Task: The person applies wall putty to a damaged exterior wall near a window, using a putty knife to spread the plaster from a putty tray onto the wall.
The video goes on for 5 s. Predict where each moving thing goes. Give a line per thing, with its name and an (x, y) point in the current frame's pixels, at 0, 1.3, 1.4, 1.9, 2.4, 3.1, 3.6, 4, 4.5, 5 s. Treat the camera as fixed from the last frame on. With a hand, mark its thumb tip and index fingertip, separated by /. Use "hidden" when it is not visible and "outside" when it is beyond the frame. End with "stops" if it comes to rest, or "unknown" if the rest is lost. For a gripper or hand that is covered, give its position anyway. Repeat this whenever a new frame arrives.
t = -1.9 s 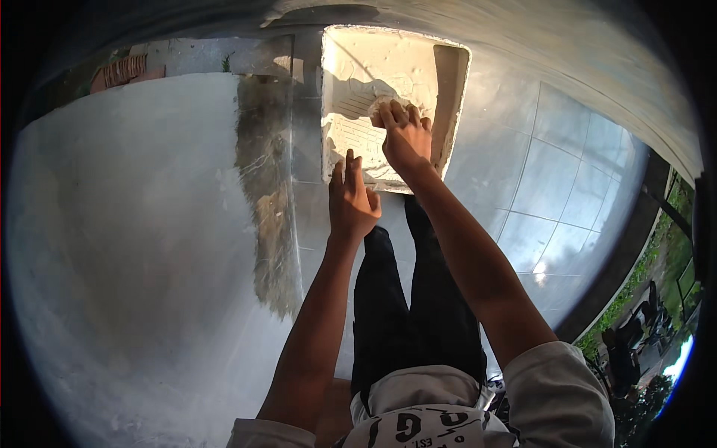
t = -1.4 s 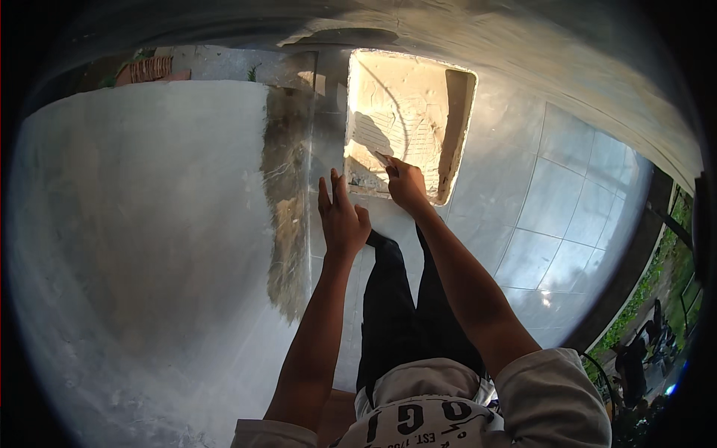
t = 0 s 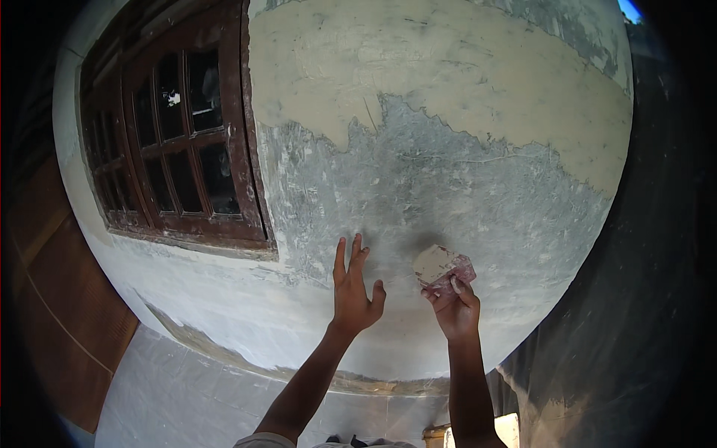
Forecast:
pink plastic putty scraper: (444, 272) (403, 139) (401, 155) (400, 154) (405, 134) (389, 159) (385, 172) (398, 159) (391, 173) (395, 165)
left hand: (372, 284)/(365, 249) (359, 235)/(365, 220) stops
right hand: (458, 279)/(447, 262) (411, 162)/(397, 129) (409, 175)/(396, 143) (404, 175)/(392, 144) (407, 162)/(395, 129) (395, 177)/(384, 148) (389, 188)/(379, 160) (402, 175)/(392, 147) (396, 185)/(388, 159) (399, 184)/(388, 157)

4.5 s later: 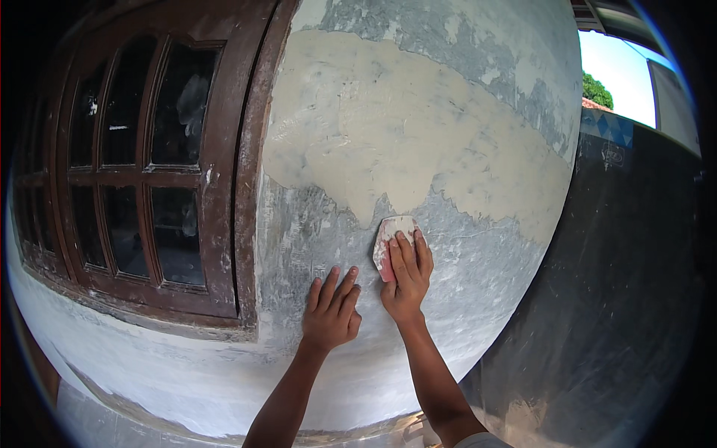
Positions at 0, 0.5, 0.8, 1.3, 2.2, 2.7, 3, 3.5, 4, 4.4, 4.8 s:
pink plastic putty scraper: (395, 246) (401, 239) (401, 243) (402, 249) (405, 240) (416, 227) (399, 250) (412, 231) (385, 231) (373, 232) (392, 316)
left hand: (349, 306)/(354, 290) (350, 306)/(354, 290) (350, 306)/(354, 290) (349, 306)/(353, 289) (349, 307)/(353, 290) (348, 305)/(352, 289) (348, 306)/(352, 290) (348, 307)/(352, 291) (335, 320)/(341, 304) (328, 329)/(333, 311) (342, 370)/(343, 348)
right hand: (399, 258)/(396, 233) (402, 256)/(398, 231) (404, 259)/(400, 233) (402, 264)/(399, 238) (404, 257)/(400, 231) (410, 246)/(410, 222) (399, 261)/(397, 236) (407, 249)/(407, 221) (380, 258)/(377, 229) (377, 257)/(371, 227) (397, 333)/(394, 311)

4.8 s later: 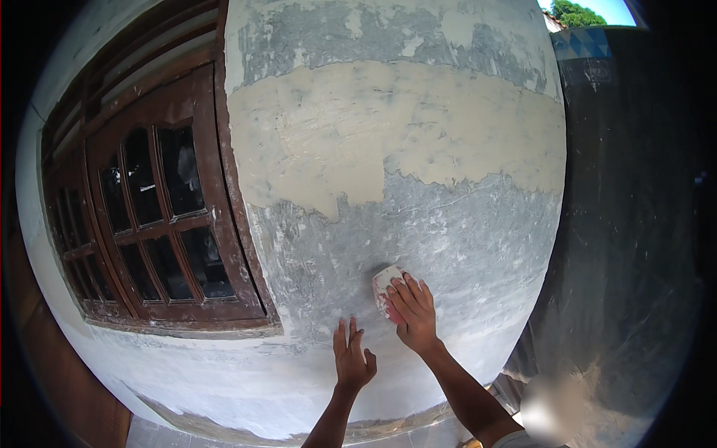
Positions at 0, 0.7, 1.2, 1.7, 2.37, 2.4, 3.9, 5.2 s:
pink plastic putty scraper: (393, 293) outside outside outside outside outside (521, 447) (513, 436)
left hand: (366, 352)/(362, 330) outside/(495, 435) outside outside outside outside outside/(493, 446) (486, 443)/(493, 436)
right hand: (404, 309)/(393, 288) outside/(506, 446) outside outside outside outside outside/(522, 446) (507, 435)/(509, 432)

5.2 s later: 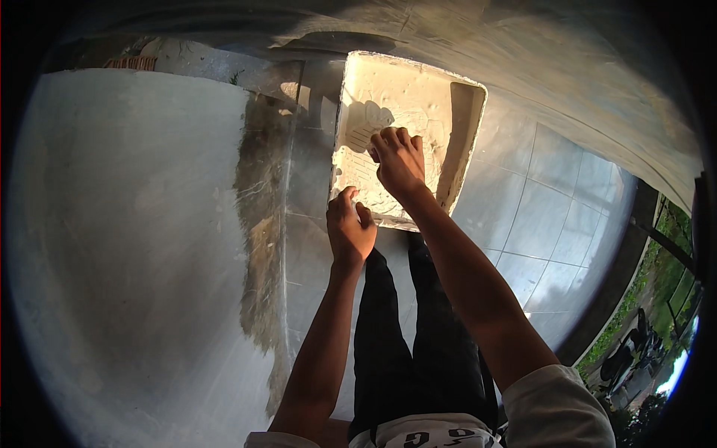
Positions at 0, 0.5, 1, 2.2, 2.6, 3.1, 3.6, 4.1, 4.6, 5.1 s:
pink plastic putty scraper: (389, 146) (392, 172) (390, 188) (99, 317) hidden hidden hidden hidden hidden hidden
left hand: (358, 206)/(354, 188) (362, 210)/(358, 192) (359, 213)/(354, 196) (136, 398)/(109, 395) unknown
right hand: (376, 155)/(374, 148) (387, 185)/(381, 174) (388, 203)/(382, 192) (108, 342)/(84, 283) unknown

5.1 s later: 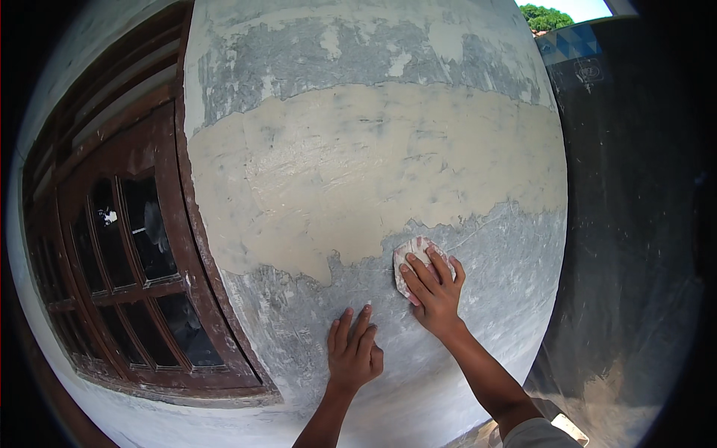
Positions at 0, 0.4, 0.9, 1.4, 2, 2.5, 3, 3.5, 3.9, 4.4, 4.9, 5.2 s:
pink plastic putty scraper: (420, 268) (413, 260) (417, 278) (418, 271) (402, 239) (400, 252) (407, 276) (415, 273) (411, 289) (404, 269) (389, 262) (430, 302)
right hand: (408, 281)/(400, 264) (403, 275)/(393, 257) (403, 291)/(396, 273) (403, 287)/(396, 268) (397, 263)/(389, 242) (394, 273)/(384, 254) (393, 291)/(388, 272) (399, 287)/(393, 268) (398, 303)/(391, 284) (392, 293)/(386, 273) (379, 287)/(373, 268) (422, 322)/(414, 303)

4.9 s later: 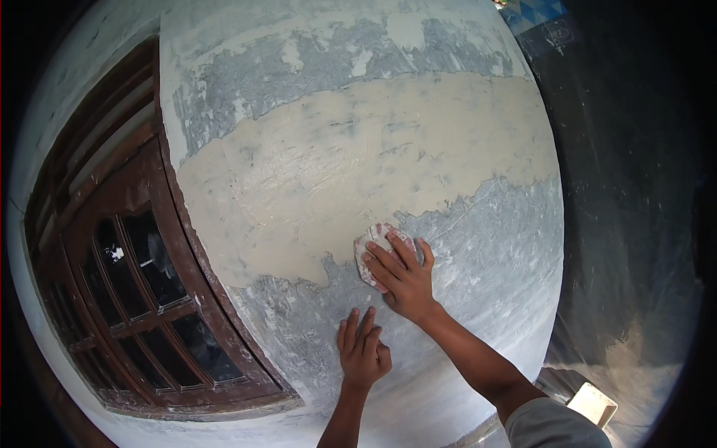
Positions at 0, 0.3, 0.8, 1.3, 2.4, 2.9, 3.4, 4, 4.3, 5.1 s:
pink plastic putty scraper: (384, 255) (431, 289) (572, 355) (586, 427) (576, 440) (572, 439) (565, 445) (565, 440) (568, 422) (495, 284)
left hand: (376, 341)/(378, 331) (384, 344)/(386, 335) (523, 375)/(529, 352) (556, 432)/(565, 415) (546, 446)/(556, 432) (546, 445)/(557, 431) outside/(548, 434) (542, 444)/(552, 429) (538, 431)/(545, 414) (463, 342)/(463, 318)
right hand: (379, 282)/(369, 264) (427, 310)/(414, 292) (570, 365)/(574, 345) (582, 436)/(586, 422) (569, 444)/(576, 437) (566, 444)/(575, 436) outside/(567, 442) (570, 438)/(566, 436) (574, 422)/(569, 419) (511, 288)/(493, 275)

